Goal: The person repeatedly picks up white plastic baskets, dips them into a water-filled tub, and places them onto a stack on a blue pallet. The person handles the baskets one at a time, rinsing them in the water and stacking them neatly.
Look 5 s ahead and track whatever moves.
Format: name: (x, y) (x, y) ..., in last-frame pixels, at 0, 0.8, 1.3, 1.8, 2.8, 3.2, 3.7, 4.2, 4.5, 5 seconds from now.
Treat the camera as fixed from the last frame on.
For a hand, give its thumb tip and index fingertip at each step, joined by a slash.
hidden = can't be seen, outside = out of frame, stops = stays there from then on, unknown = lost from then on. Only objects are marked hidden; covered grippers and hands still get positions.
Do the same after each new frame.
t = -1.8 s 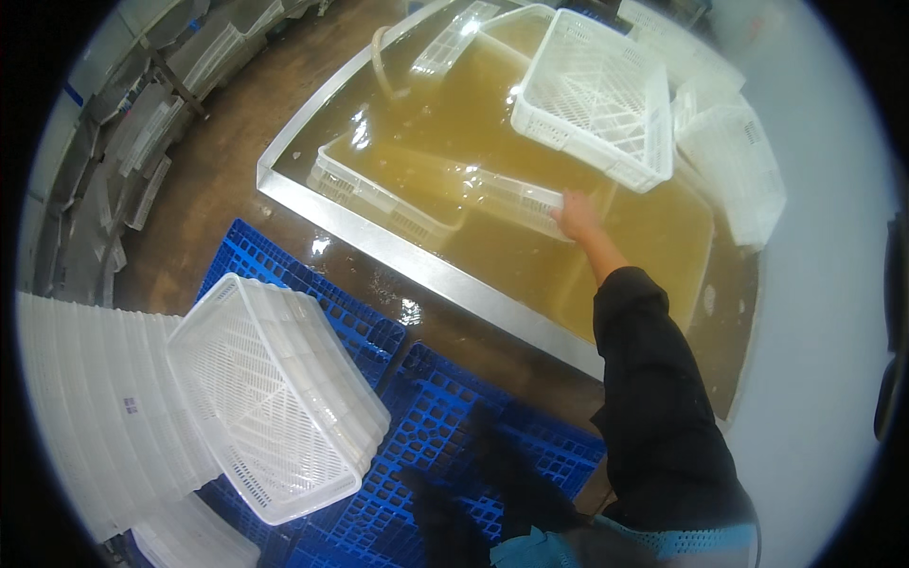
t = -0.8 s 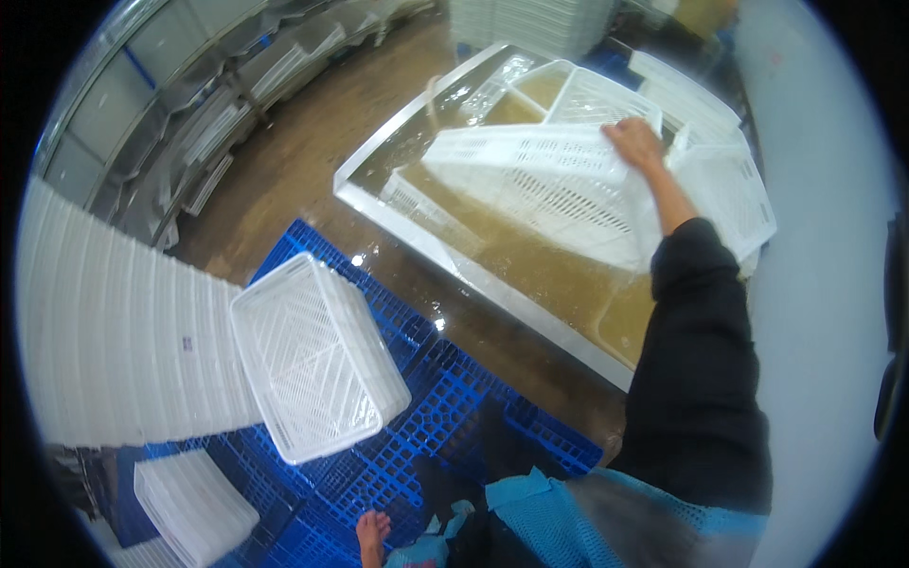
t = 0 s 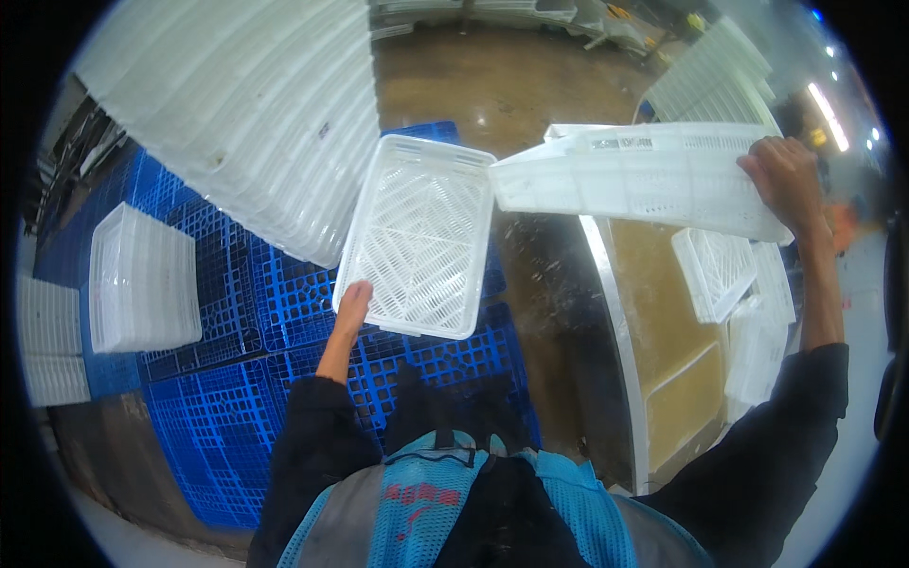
white slotted plastic basket: (639, 177) (450, 178) (417, 229) stops
white slotted plastic basket: (601, 210) (601, 210) (601, 210) (601, 210) (632, 209) (670, 197) (689, 173) (590, 66) (405, 193) (402, 214)
left hand: (368, 285)/(370, 286) (359, 295)/(367, 283) (404, 341)/(385, 335) (416, 343)/(397, 335) (388, 339)/(389, 341) (389, 338)/(390, 341) (401, 331)/(403, 335) (396, 317)/(405, 324) (359, 318)/(386, 321) (323, 294)/(336, 275)
right hand: (745, 158)/(759, 161) (564, 85)/(572, 66) (467, 264)/(477, 258) (472, 251)/(478, 243) (653, 219)/(651, 229) (715, 188)/(717, 198) (747, 147)/(750, 159) (705, 29)/(706, 57) (507, 213)/(515, 228) (459, 298)/(471, 278)

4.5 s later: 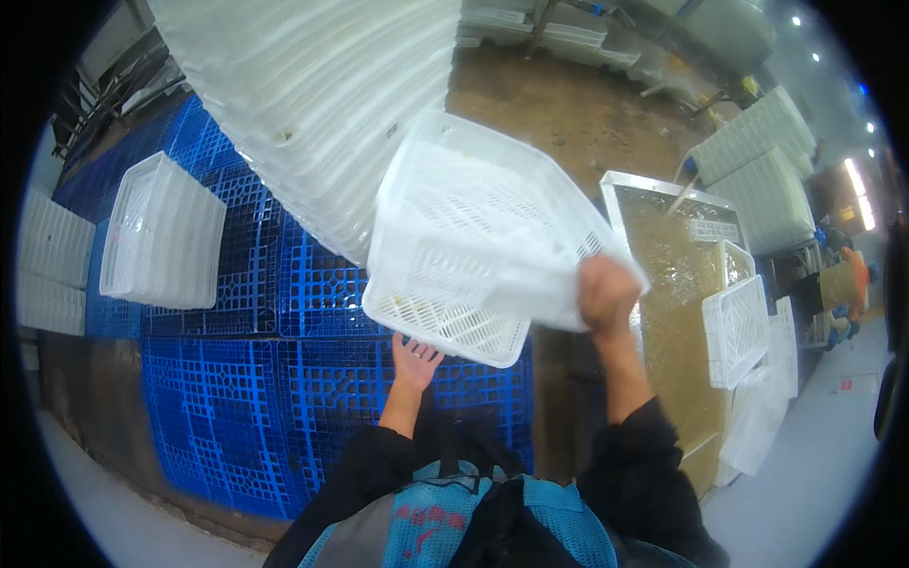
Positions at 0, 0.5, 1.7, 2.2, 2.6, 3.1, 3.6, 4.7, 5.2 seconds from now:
white slotted plastic basket: (490, 220) (466, 236) (677, 373) (600, 283) (478, 253) (471, 240) (472, 240) (485, 209) (485, 209)
left hand: (396, 329)/(420, 337) (368, 300)/(385, 283) (724, 429)/(733, 405) (543, 297)/(547, 270) (331, 325)/(352, 308) (359, 282)/(369, 281) (358, 280)/(368, 282) (337, 345)/(344, 359) (452, 416)/(449, 422)
right hand: (587, 263)/(588, 278) (505, 330)/(520, 313) (595, 372)/(587, 361) (563, 368)/(560, 358) (541, 341)/(542, 336) (539, 320)/(539, 314) (537, 323)/(541, 314) (625, 451)/(634, 453) (631, 473)/(630, 478)

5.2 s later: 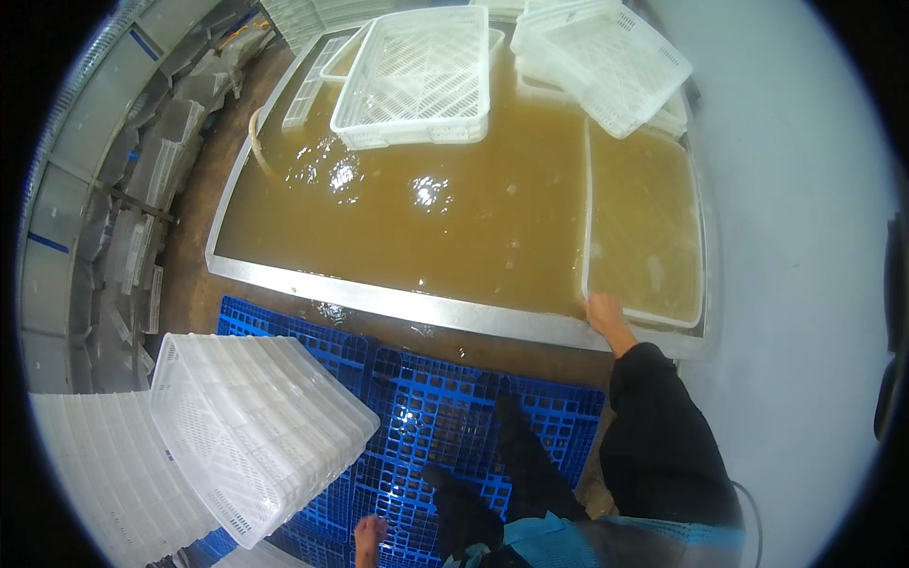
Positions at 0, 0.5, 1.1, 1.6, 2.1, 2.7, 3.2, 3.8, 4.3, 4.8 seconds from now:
white slotted plastic basket: (642, 224) (635, 211) (624, 220) (632, 215) (667, 173) (731, 178) (726, 108) (265, 41) (91, 459) (179, 456)
white slotted plastic basket: (416, 78) (416, 78) (415, 77) (412, 106) (394, 133) (421, 146) (395, 159) stops
left hand: (372, 518)/(380, 520) (377, 242)/(359, 217) (430, 140)/(416, 130) (443, 171)/(429, 171) (441, 166)/(425, 179) (540, 158)/(519, 156) (380, 359)/(381, 354) (229, 507)/(238, 490) (141, 543)/(151, 527) (225, 532)/(223, 522)
right hand: (583, 303)/(592, 303) (684, 262)/(685, 276) (707, 287)/(712, 311) (713, 275)/(722, 297) (743, 219)/(754, 238) (796, 125)/(806, 153) unknown

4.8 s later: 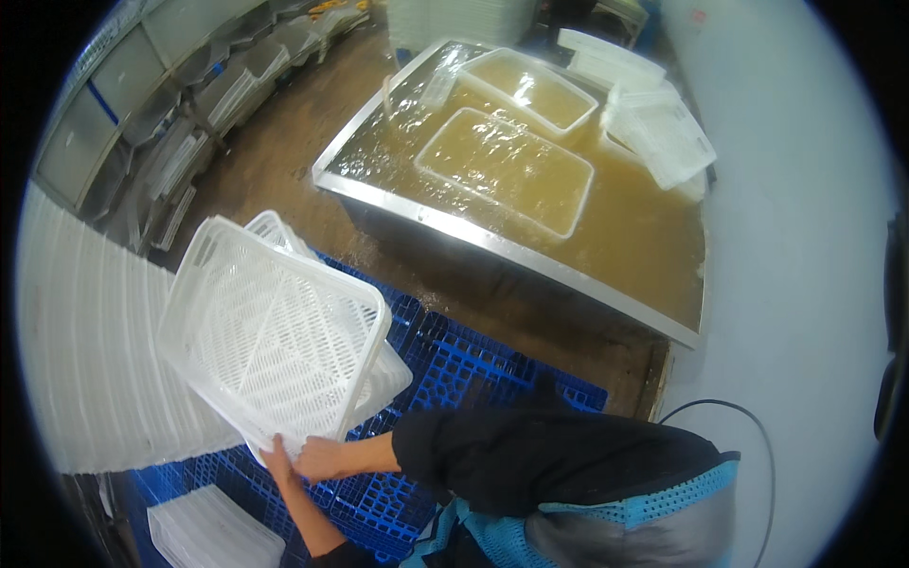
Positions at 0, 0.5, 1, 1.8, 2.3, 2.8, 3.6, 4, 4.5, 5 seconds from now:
white slotted plastic basket: (277, 338) (260, 348) (263, 344) (259, 307) stops
white slotted plastic basket: (662, 135) (662, 135) (662, 135) (662, 135) (660, 143) (638, 205) (620, 240) (597, 240) stops
left hand: (273, 432)/(266, 424) (255, 444)/(245, 430) (236, 442)/(230, 427) (268, 456)/(257, 456) (435, 425)/(433, 431) (446, 417)/(445, 421) (462, 347)/(456, 338) (529, 262)/(519, 251) (525, 268)/(516, 257) (526, 275)/(517, 265)
right hand: (309, 480)/(310, 468) (340, 351)/(339, 301) (347, 364)/(351, 340) (550, 258)/(556, 251) (650, 187)/(663, 180) (589, 245)/(589, 244) (550, 270)/(558, 258) (628, 249)/(631, 241) (636, 168)/(646, 155) (624, 147)/(632, 140)

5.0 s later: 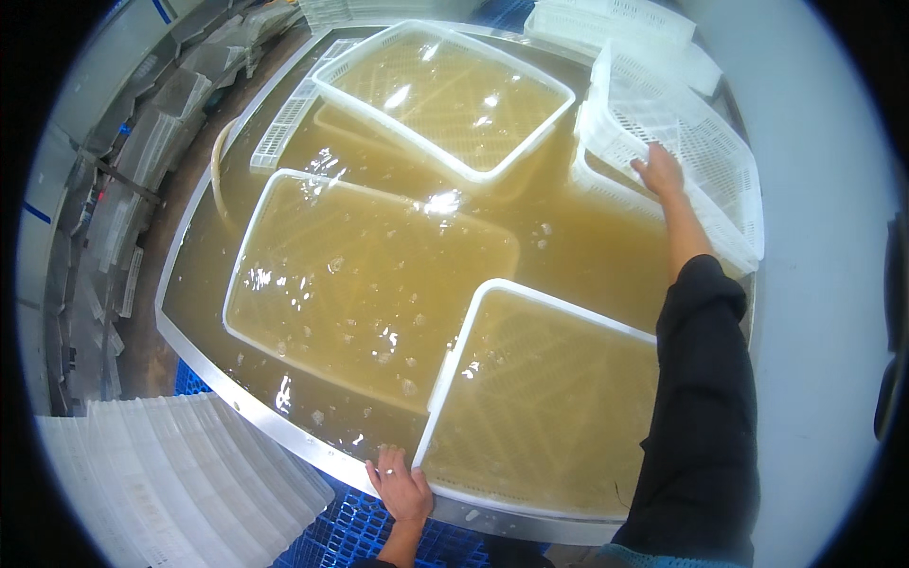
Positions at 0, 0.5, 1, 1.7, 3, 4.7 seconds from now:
white slotted plastic basket: (362, 284) (362, 284) (362, 284) (362, 284) (360, 298) (372, 335)
white slotted plastic basket: (551, 405) (551, 405) (551, 405) (551, 405) (551, 405) (579, 417)
white slotted plastic basket: (675, 153) (671, 169) (664, 199) (668, 203) (262, 191) (262, 191)
left hand: (418, 470)/(402, 453) (414, 469)/(402, 455) (415, 464)/(402, 450) (422, 462)/(403, 448) (425, 462)/(415, 452) (443, 406)/(445, 390)
right hand: (634, 165)/(649, 148) (641, 208)/(638, 202) (622, 286)/(616, 286) (634, 270)/(628, 260) (386, 383)/(379, 362) (511, 486)/(510, 471)

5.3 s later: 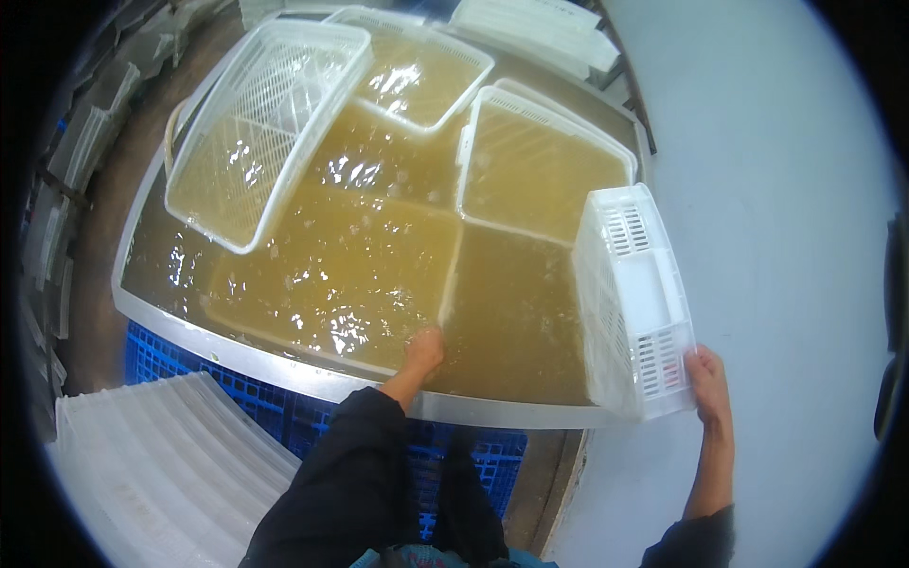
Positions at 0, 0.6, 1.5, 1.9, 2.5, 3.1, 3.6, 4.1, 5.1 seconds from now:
white slotted plastic basket: (338, 277) (377, 251) (179, 368) hidden outside outside outside outside hidden
white slotted plastic basket: (633, 304) (699, 318) (718, 336) (705, 332) outside hidden hidden hidden hidden
left hand: (434, 344)/(433, 334) (349, 255)/(344, 256) unknown
right hand: (688, 354)/(673, 356) (760, 366)/(747, 369) (791, 375)/(779, 384) (810, 352)/(800, 354) unknown

